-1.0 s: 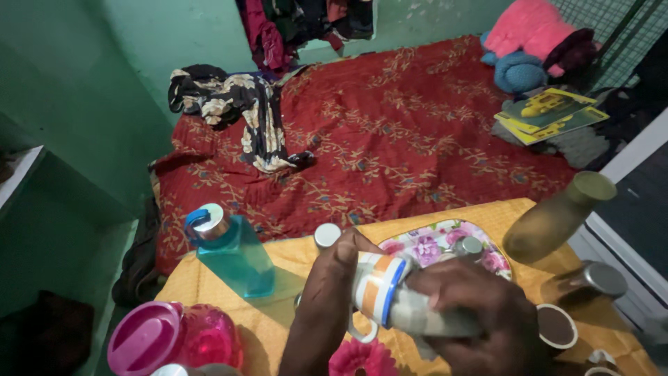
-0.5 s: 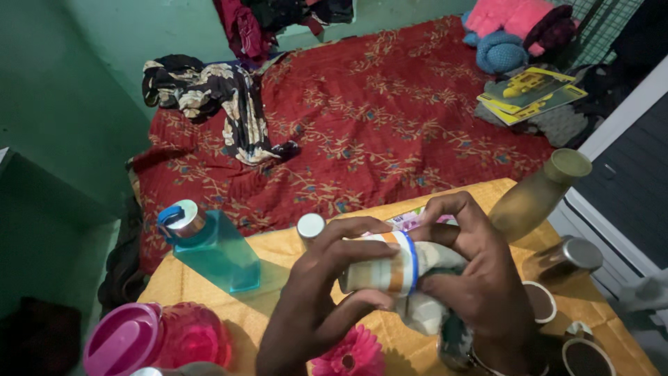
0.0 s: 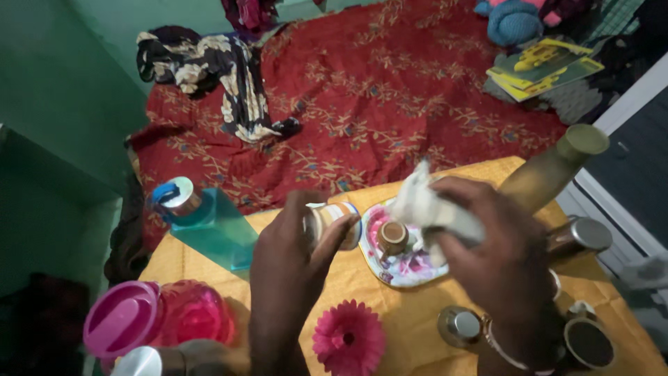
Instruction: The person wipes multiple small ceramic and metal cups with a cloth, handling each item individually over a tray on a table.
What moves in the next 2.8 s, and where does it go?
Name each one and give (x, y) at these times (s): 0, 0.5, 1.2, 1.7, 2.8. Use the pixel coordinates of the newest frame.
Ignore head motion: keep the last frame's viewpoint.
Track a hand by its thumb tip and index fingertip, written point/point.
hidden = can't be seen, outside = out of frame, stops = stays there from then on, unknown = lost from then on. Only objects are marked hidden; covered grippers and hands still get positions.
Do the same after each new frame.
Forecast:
white ceramic cup with orange band and blue rim: (334, 225) (348, 251) (344, 256) (341, 261) (340, 265)
white and grey striped cloth: (430, 212) (457, 217) (460, 217) (467, 220) (473, 223)
left hand: (350, 223)/(323, 209) (361, 270)/(343, 241) (355, 277)/(343, 252) (352, 282)/(343, 251) (330, 277)/(326, 252)
right hand: (438, 223)/(443, 184) (455, 227)/(475, 195) (459, 230)/(480, 196) (463, 231)/(485, 197) (467, 236)/(489, 201)

